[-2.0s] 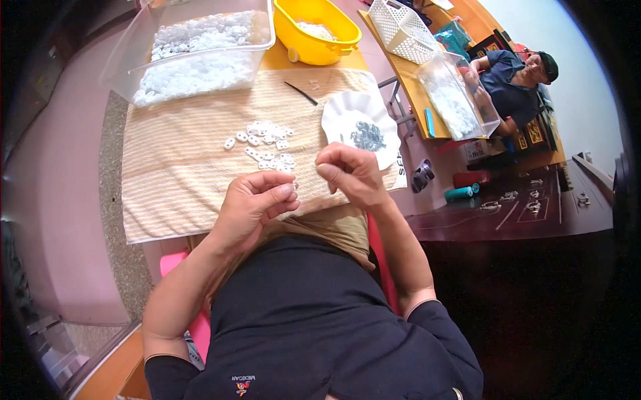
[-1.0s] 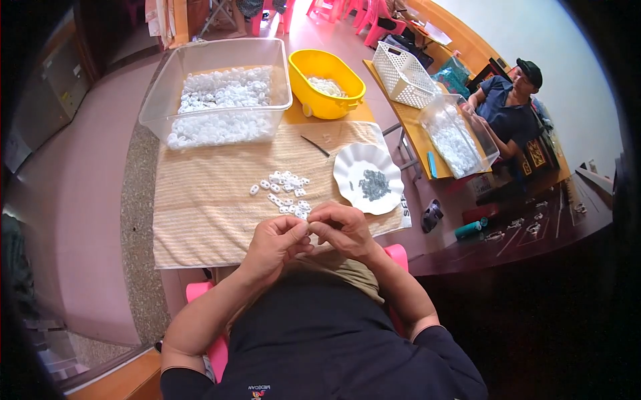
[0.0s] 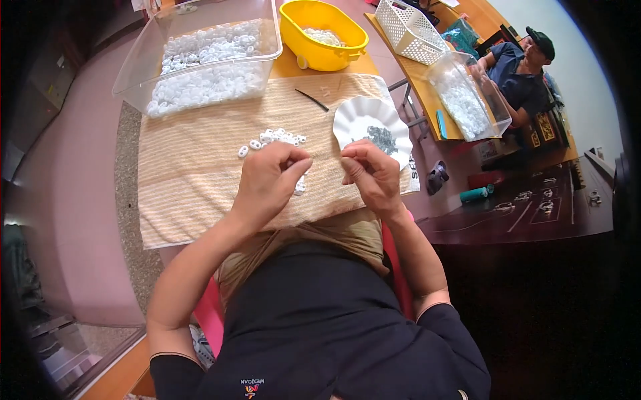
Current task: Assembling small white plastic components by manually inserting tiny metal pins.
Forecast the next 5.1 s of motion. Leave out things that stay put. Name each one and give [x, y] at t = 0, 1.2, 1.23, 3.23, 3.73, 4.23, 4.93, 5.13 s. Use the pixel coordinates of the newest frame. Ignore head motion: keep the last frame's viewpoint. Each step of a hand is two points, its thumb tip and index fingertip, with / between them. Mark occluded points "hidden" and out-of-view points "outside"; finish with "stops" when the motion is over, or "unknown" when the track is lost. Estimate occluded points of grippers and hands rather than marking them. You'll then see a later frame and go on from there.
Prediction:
small white plastic piece: hidden [280, 134] [281, 140] hidden [301, 188] stops
tiny metal pin: [340, 158] hidden hidden [306, 185] [305, 186] stops
left hand: [306, 162]/[303, 160] [275, 138]/[276, 134] [276, 142]/[278, 137] unknown
right hand: [345, 162]/[342, 156] [335, 162]/[333, 159] [334, 163]/[331, 160] [310, 184]/[308, 182] [309, 185]/[306, 185] stops

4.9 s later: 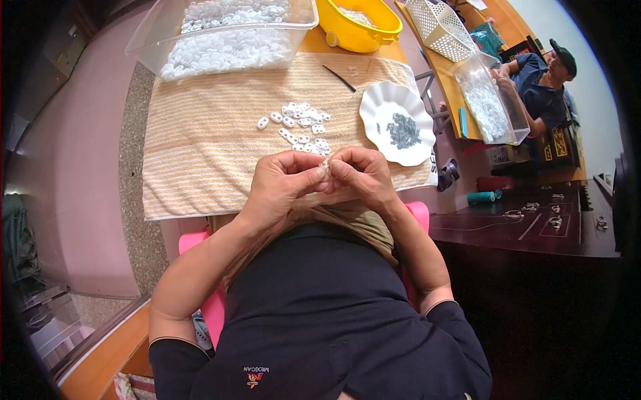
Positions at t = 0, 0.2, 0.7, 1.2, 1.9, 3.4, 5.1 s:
small white plastic piece: [324, 167] [324, 168] [324, 173] [325, 170] [325, 171] [258, 116] [286, 136]
left hand: [323, 170]/[326, 163] [324, 170]/[326, 164] [322, 174]/[324, 168] [321, 171]/[324, 164] [321, 172]/[324, 166] [253, 122]/[253, 113] [281, 140]/[281, 132]
right hand: [335, 164]/[329, 167] [335, 165]/[329, 169] [332, 174]/[330, 172] [334, 172]/[329, 166] [335, 172]/[329, 169] [295, 130]/[295, 123] [318, 150]/[313, 134]

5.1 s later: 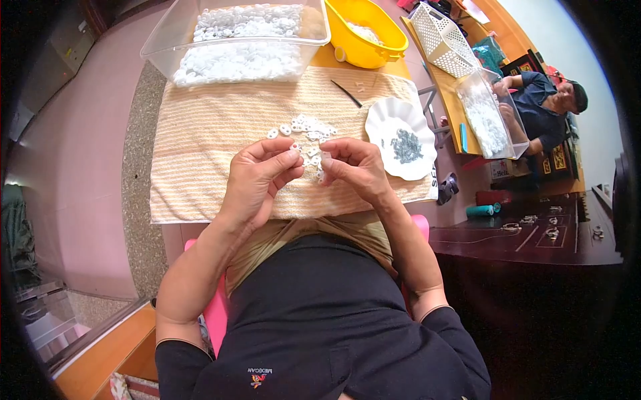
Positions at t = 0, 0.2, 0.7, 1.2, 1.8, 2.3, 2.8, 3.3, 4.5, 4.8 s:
small white plastic piece: [295, 148] [296, 148] [301, 155] [307, 160] [310, 164] [311, 164] [311, 164] [312, 164] stops
left hand: [291, 152]/[291, 144] [291, 153]/[292, 144] [299, 158]/[300, 151] [303, 163]/[305, 155] [307, 166]/[308, 159] [308, 167]/[310, 159] [308, 167]/[310, 159] [309, 167]/[310, 160] stops

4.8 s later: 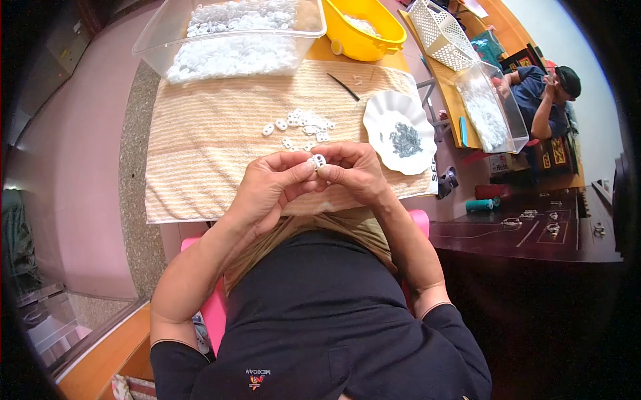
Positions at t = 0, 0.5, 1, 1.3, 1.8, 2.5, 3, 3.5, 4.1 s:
small white plastic piece: [314, 162] [316, 165] [317, 163] [318, 165] [320, 170] [321, 165] [364, 88] [393, 38] [398, 11]
white plastic piece with two holes: [319, 161] [321, 164] [322, 163] [323, 165] [324, 170] [325, 164] [365, 88] [393, 38] [398, 11]
left hand: [307, 164]/[310, 158] [309, 166]/[311, 161] [309, 165]/[312, 159] [311, 164]/[311, 164] [313, 169]/[312, 171] [313, 164]/[312, 167] [307, 156]/[308, 161] [301, 156]/[302, 159] [301, 153]/[301, 155]
right hand: [322, 169]/[311, 152] [322, 172]/[314, 155] [323, 172]/[314, 153] [322, 177]/[317, 155] [323, 181]/[316, 160] [324, 176]/[319, 160] [367, 89]/[364, 85] [391, 36]/[393, 32] [398, 12]/[400, 7]

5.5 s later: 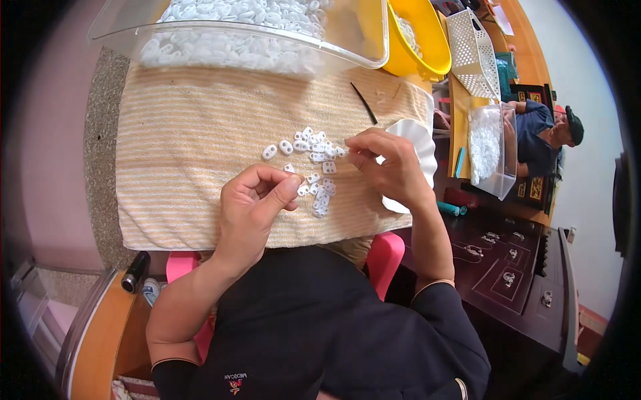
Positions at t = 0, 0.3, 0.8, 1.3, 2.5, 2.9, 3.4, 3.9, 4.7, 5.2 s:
tiny metal pin: hidden hidden hidden hidden [361, 163] [357, 182] [345, 191] [346, 184] [340, 186] [336, 188]
left hand: [296, 181]/[293, 182] [295, 180]/[292, 180] [295, 184]/[294, 183] [295, 185]/[295, 185] [305, 188]/[300, 180] [312, 184]/[310, 176] [311, 174]/[309, 163] [322, 182]/[319, 173] [315, 186]/[313, 177] [312, 187]/[312, 173]
right hand: [356, 156]/[355, 144] [348, 171]/[347, 159] [338, 177]/[334, 169] [355, 154]/[350, 147] [367, 166]/[368, 161] [361, 187]/[365, 182] [351, 196]/[354, 190] [350, 190]/[350, 184] [343, 192]/[341, 186] [339, 194]/[339, 187]

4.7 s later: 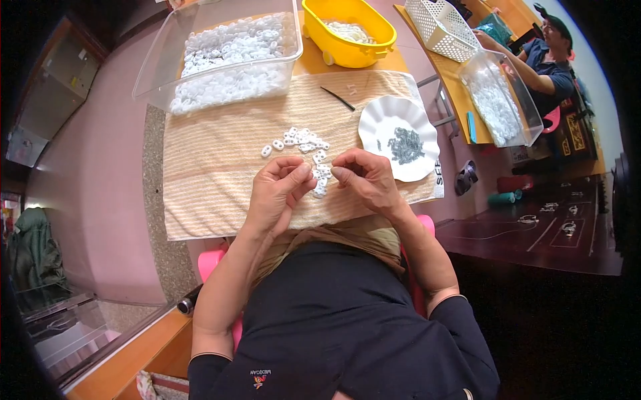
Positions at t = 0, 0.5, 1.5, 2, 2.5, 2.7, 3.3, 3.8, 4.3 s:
small white plastic piece: [309, 166] [303, 166] [323, 178] [317, 175] stops
left hand: [303, 167]/[302, 162] [301, 169]/[301, 160] [319, 181]/[323, 175] [311, 174]/[315, 171] [315, 178]/[317, 170] [315, 178]/[318, 171] [315, 179]/[318, 173] stops

